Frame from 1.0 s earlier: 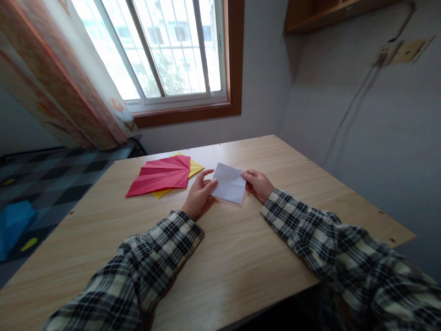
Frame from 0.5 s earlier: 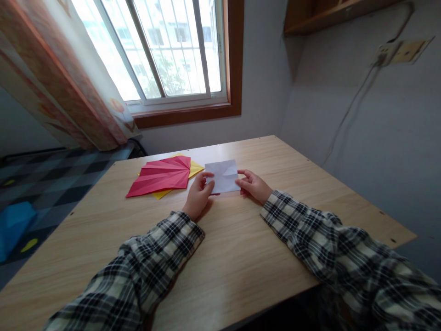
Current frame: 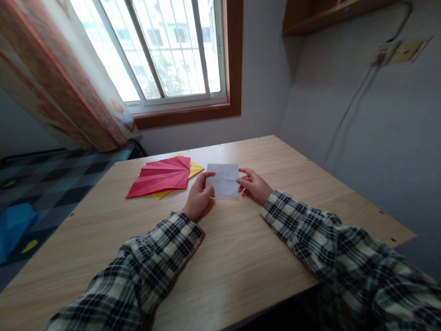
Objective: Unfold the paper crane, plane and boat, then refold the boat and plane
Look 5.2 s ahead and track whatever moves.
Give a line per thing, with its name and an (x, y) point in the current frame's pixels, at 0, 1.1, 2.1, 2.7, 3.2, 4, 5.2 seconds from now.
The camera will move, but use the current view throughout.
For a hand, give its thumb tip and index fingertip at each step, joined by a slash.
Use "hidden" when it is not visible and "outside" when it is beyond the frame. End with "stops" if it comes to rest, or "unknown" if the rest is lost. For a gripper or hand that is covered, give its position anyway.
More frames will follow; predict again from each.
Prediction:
white folded origami paper: (223, 179) (224, 175) (232, 188) (233, 189) (233, 189) (233, 190) (234, 195)
left hand: (214, 190)/(215, 175) (214, 183)/(214, 172) (231, 201)/(229, 188) (233, 203)/(228, 187) (234, 204)/(233, 189) (233, 205)/(231, 190) (237, 216)/(233, 197)
right hand: (235, 180)/(236, 171) (236, 179)/(238, 177) (236, 185)/(238, 175) (243, 185)/(243, 182) (244, 186)/(245, 182) (244, 186)/(242, 183) (249, 195)/(244, 195)

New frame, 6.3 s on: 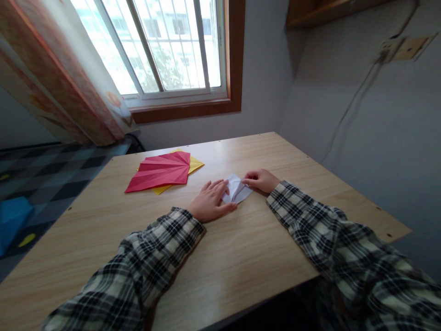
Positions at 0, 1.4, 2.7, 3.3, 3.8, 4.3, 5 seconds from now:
left hand: (236, 205)/(231, 185) (234, 203)/(231, 189) (233, 200)/(241, 193) (233, 200)/(237, 190) (234, 199)/(230, 192) (233, 199)/(228, 189) (233, 199)/(222, 169)
right hand: (241, 182)/(245, 186) (250, 183)/(241, 180) (239, 186)/(241, 177) (241, 184)/(240, 175) (244, 183)/(239, 177) (243, 182)/(239, 170) (244, 184)/(241, 182)

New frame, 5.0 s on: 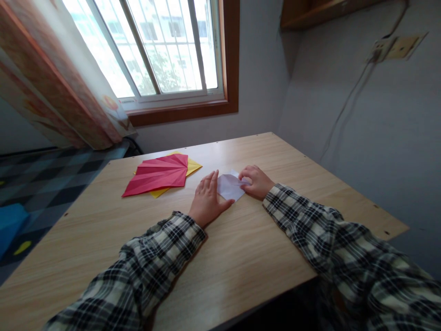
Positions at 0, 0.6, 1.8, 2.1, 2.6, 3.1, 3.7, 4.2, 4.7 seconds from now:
left hand: (231, 201)/(219, 171) (215, 189)/(220, 182) (212, 190)/(221, 189) (212, 190)/(222, 191) (213, 188)/(221, 193) (216, 187)/(219, 189) (210, 189)/(216, 187) (231, 200)/(237, 198) (231, 199)/(235, 194)
right hand: (243, 186)/(239, 183) (245, 188)/(235, 188) (246, 189)/(235, 192) (246, 188)/(235, 192) (237, 189)/(232, 190) (239, 191)/(234, 192) (239, 191)/(235, 192) (240, 190)/(234, 189) (239, 188)/(232, 187)

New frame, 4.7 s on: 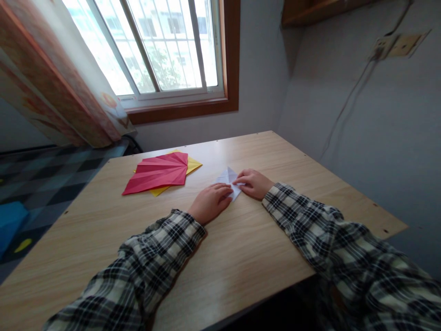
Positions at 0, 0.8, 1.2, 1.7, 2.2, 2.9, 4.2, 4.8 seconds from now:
right hand: (239, 187)/(232, 186) (245, 183)/(236, 185) (248, 181)/(242, 184) (249, 179)/(246, 184) (252, 178)/(250, 183) (240, 187)/(234, 188) (241, 183)/(238, 175) (242, 183)/(241, 180)

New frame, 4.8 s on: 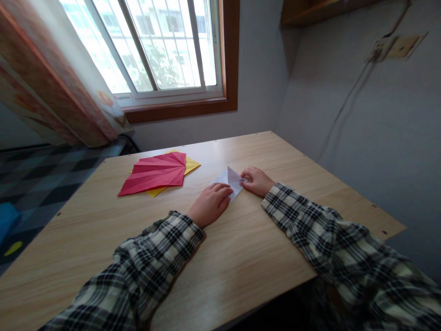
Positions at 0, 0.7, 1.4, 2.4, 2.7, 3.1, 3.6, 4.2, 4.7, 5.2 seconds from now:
right hand: (242, 183)/(240, 181) (249, 184)/(240, 186) (252, 181)/(246, 184) (251, 180)/(239, 184) (250, 181)/(238, 184) (243, 184)/(234, 184) (245, 183)/(236, 185) (252, 178)/(245, 183) (250, 176)/(244, 177) (243, 181)/(240, 182)

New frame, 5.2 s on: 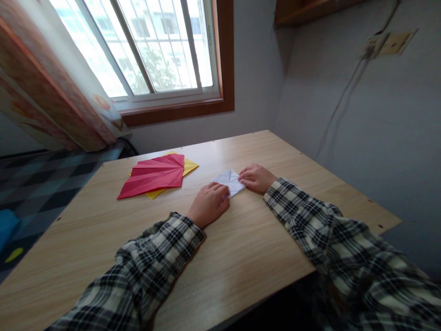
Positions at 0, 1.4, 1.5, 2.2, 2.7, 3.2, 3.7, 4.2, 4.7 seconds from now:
white folded origami paper: (230, 183) (225, 173) (227, 172) (227, 170) (230, 179) stops
left hand: (228, 198)/(231, 196) (212, 178)/(214, 183) (210, 177)/(212, 182) (215, 179)/(217, 186) (231, 194)/(233, 194) (232, 201)/(238, 200) stops
right hand: (241, 181)/(238, 182) (238, 173)/(238, 160) (239, 173)/(240, 160) (234, 174)/(233, 172) (238, 180)/(234, 181) (240, 182)/(239, 179) (240, 182)/(237, 172) (241, 181)/(236, 172) (238, 179)/(236, 176)

